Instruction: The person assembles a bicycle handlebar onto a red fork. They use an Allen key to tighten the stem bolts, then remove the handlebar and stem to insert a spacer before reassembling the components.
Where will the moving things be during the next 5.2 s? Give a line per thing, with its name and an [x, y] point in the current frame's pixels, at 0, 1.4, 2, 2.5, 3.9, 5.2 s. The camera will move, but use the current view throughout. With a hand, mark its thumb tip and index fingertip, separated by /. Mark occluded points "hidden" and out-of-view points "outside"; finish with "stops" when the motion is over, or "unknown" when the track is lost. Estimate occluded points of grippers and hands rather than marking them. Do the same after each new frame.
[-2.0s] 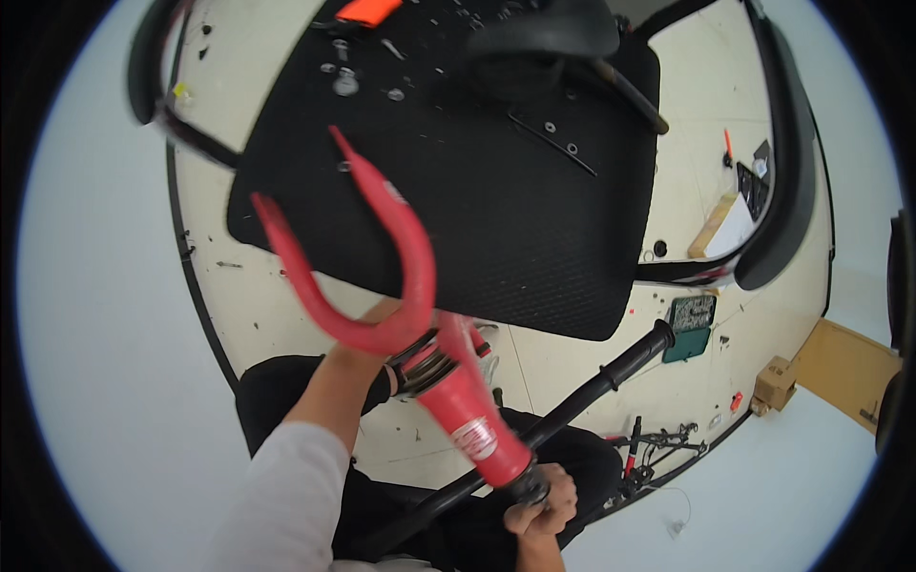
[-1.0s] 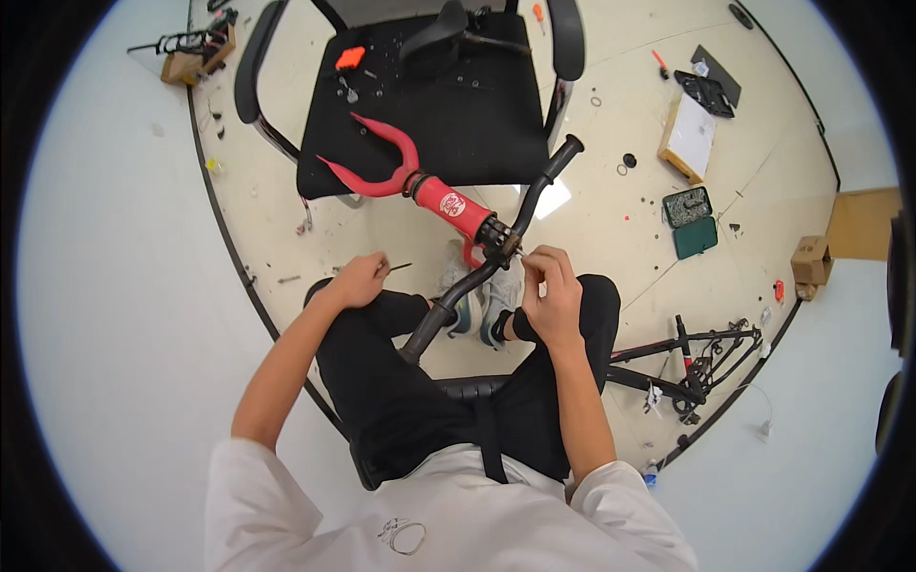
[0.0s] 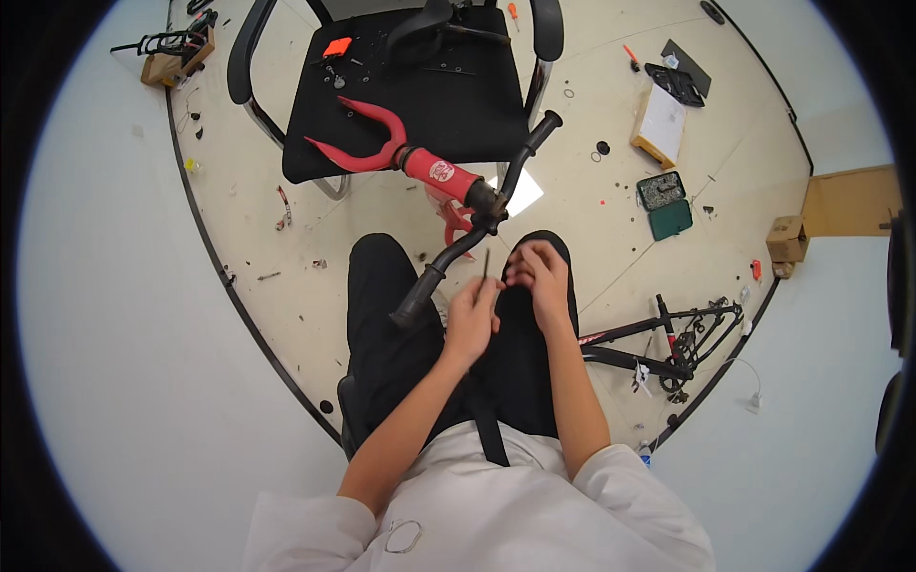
black handlebar with stem: [488, 217] [487, 212] [501, 216] [484, 202] [517, 220] [394, 81]
black Allen key: [485, 267] hidden [524, 221] hidden hidden hidden
left hand: [493, 280]/[503, 286] [446, 280]/[416, 286] [465, 287]/[436, 294] [443, 270]/[417, 285] [382, 199]/[363, 178] [379, 163]/[375, 150]
right hand: [525, 250]/[518, 253] [510, 149]/[500, 161] [523, 153]/[512, 165] [507, 159]/[511, 167] [511, 205]/[542, 195] [441, 182]/[483, 173]

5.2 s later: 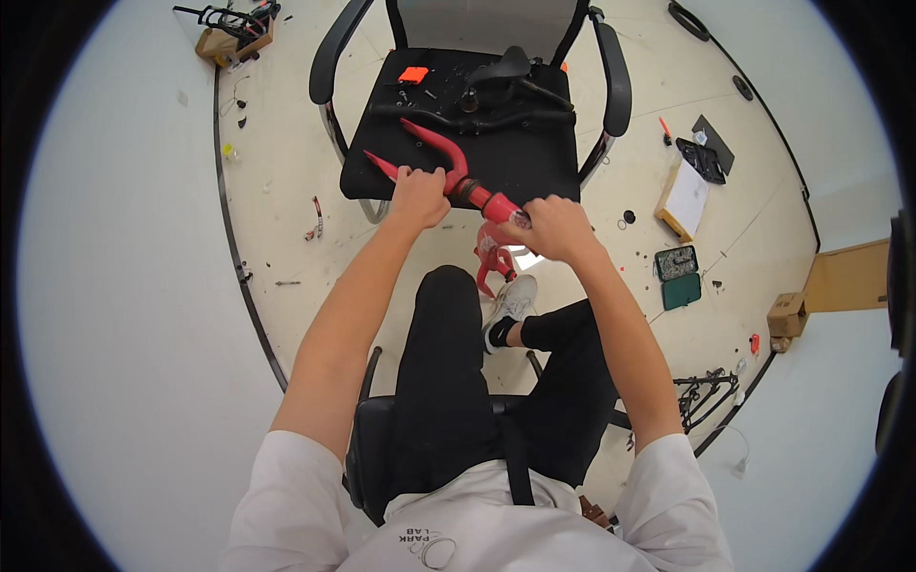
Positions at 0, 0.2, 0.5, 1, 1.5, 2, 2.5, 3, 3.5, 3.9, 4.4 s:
red bicycle fork: [455, 177] [457, 182] [455, 182] [387, 220] [332, 252] [348, 275] [351, 264] [368, 261] [373, 273] [352, 265] [349, 264]
red bicycle frame: [504, 217] [514, 223] [504, 218] [534, 246] [478, 210] [493, 229] [520, 233] [537, 234] stops
black headset spacer ring: hidden hidden hidden [436, 226] [370, 234] [384, 261] [396, 248] [419, 255] [518, 286] [529, 269] [525, 269]
left hand: [436, 199]/[434, 185] [438, 200]/[436, 188] [436, 201]/[435, 190] [375, 241]/[373, 230] [327, 274]/[325, 271] [341, 293]/[337, 293] [352, 285]/[348, 280] [361, 284]/[356, 275] [361, 292]/[358, 285] [351, 284]/[345, 280] [350, 282]/[344, 280]
right hand: [500, 230]/[537, 229] [518, 239]/[548, 244] [493, 230]/[529, 217] [522, 252]/[544, 230] [455, 200]/[479, 180] [475, 217]/[497, 198] [513, 194]/[534, 194] [452, 258]/[478, 233] [509, 305]/[523, 272] [515, 267]/[539, 271] [508, 265]/[536, 272]

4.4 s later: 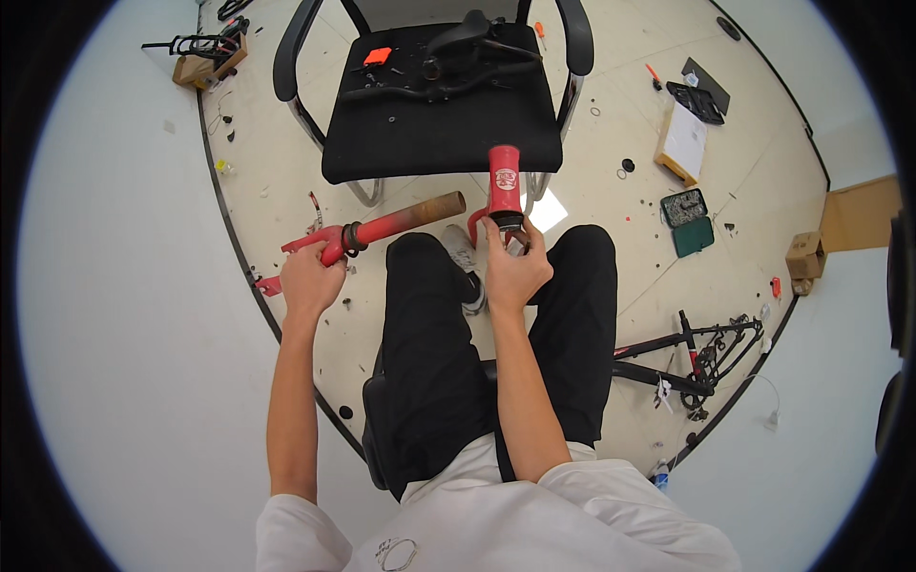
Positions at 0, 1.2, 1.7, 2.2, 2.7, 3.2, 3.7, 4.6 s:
red bicycle fork: [336, 243] [343, 254] [344, 258] [343, 260] [347, 263] [347, 272] stops
left hand: [339, 260]/[333, 259] [349, 271]/[342, 269] [349, 273]/[342, 274] [349, 276]/[342, 276] [353, 280]/[345, 277] [353, 289]/[346, 279] stops
right hand: [489, 219]/[521, 223] [519, 222]/[532, 231] [506, 227]/[517, 231] [507, 221]/[519, 231] [509, 218]/[522, 229] [503, 214]/[511, 223] [507, 212]/[516, 221] [514, 235]/[505, 237]

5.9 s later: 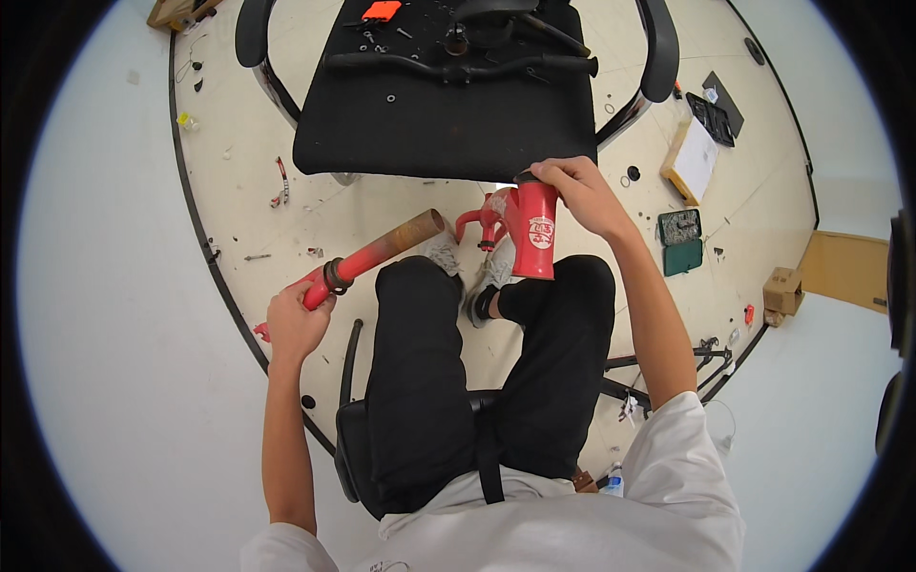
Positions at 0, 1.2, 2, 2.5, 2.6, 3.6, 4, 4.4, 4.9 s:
red bicycle fork: [321, 283] [337, 294] [355, 229] [410, 187] [416, 179] [458, 193] [455, 183] [494, 199] [487, 170]
red bicycle frame: [534, 229] [520, 339] [501, 370] [540, 348] [540, 333] [561, 271] [552, 262] [556, 255] [522, 236]
black headset spacer ring: [530, 177] [564, 247] [517, 342] [551, 311] [556, 291] [562, 225] [548, 215] [547, 205] [586, 180]
left hand: [329, 297]/[321, 300] [344, 314]/[336, 305] [326, 251]/[332, 233] [366, 204]/[380, 181] [372, 188]/[387, 171] [441, 221]/[427, 196] [444, 208]/[426, 183] [479, 238]/[462, 201] [532, 224]/[472, 143]
right hand: [538, 169]/[534, 185] [562, 268]/[556, 230] [493, 359]/[524, 348] [524, 330]/[542, 307] [525, 311]/[546, 288] [532, 268]/[546, 228] [525, 258]/[534, 220] [527, 250]/[540, 213] [551, 198]/[563, 192]

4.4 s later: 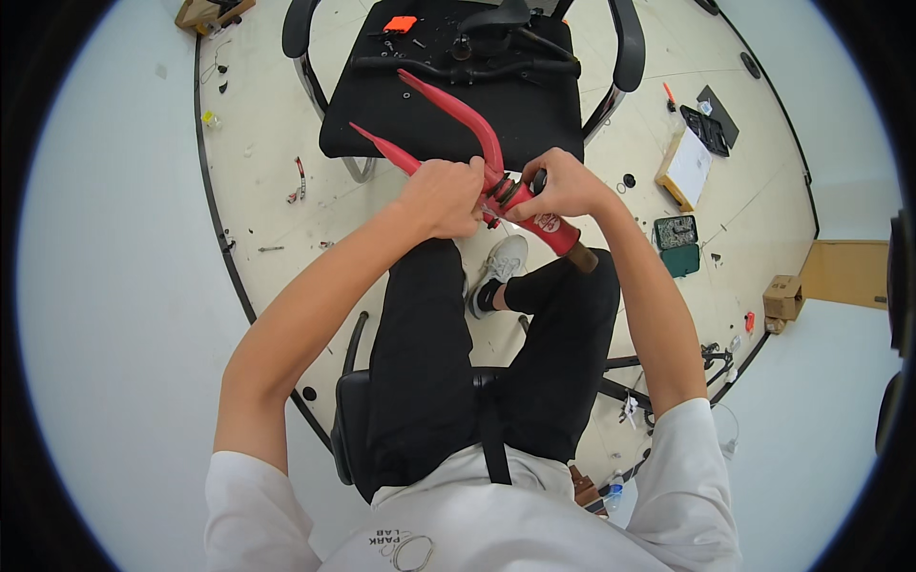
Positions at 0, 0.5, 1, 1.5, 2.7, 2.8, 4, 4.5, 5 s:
red bicycle fork: [491, 174] [489, 146] [477, 135] [467, 135] [456, 130] [456, 130] [439, 131] stops
red bicycle frame: [545, 223] [514, 205] [498, 189] [492, 183] [480, 176] [480, 176] [482, 165] [477, 163] [476, 159]
black headset spacer ring: [537, 182] [570, 159] [557, 239] [549, 228] [518, 197] [517, 196] [512, 181] [511, 180] hidden
left hand: [478, 212]/[463, 179] [523, 195]/[472, 128] [500, 158]/[449, 118] [490, 153]/[437, 117] [481, 149]/[425, 122] [481, 149]/[424, 122] [508, 184]/[507, 164] [520, 189]/[508, 165] [522, 197]/[531, 177]
right hand: [519, 218]/[532, 192] [539, 172]/[551, 172] [531, 250]/[548, 214] [519, 226]/[535, 207] [518, 207]/[522, 202] [517, 206]/[521, 202] [506, 195]/[509, 186] [521, 198]/[519, 188] [536, 198]/[525, 196]

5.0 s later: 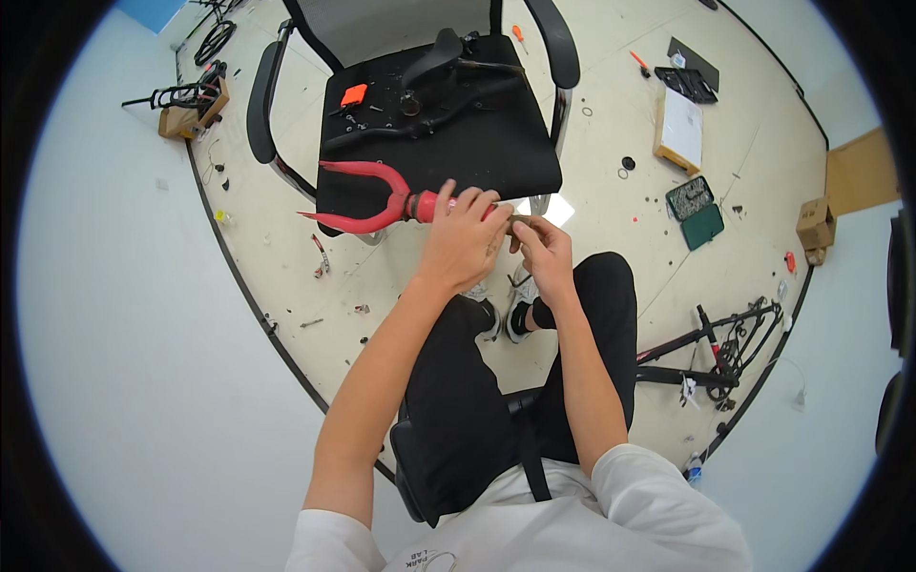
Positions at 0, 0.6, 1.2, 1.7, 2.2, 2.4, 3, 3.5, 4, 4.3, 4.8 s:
red bicycle fork: [398, 204] [398, 204] [398, 204] [398, 204] [398, 204] [398, 204] [398, 204] [398, 204] [398, 204] [369, 209] [369, 237]
red bicycle frame: [449, 209] [445, 207] [445, 211] [446, 212] [468, 211] [485, 210] [482, 234] [486, 232] [456, 213] [408, 215] [417, 244]
black handlebar with stem: [418, 126] [418, 126] [418, 126] [425, 129] [486, 108] [599, 169] [604, 211] [590, 212] [606, 219] [589, 163] [467, 111]
black Allen key: hidden [541, 277] [494, 193] [463, 143] stops
black headset spacer ring: hidden hidden hidden hidden hidden hidden [585, 256] [577, 256] [570, 256] [552, 209] hidden
left hand: [503, 230]/[506, 208] [504, 235]/[507, 205] [505, 239]/[506, 206] [511, 242]/[515, 207] [530, 238]/[536, 212] [545, 225]/[546, 208] [544, 251]/[545, 239] [556, 250]/[581, 222] [515, 236]/[537, 211] [477, 226]/[477, 211] [497, 258]/[489, 238]
right hand: [518, 225]/[510, 226] [542, 214]/[533, 221] [434, 124]/[438, 117] [464, 129]/[461, 113] [527, 148]/[542, 145] [602, 220]/[607, 232] [575, 255]/[586, 258] [562, 248]/[569, 251] [561, 263]/[587, 258] [542, 223]/[559, 204] [471, 148]/[489, 146]

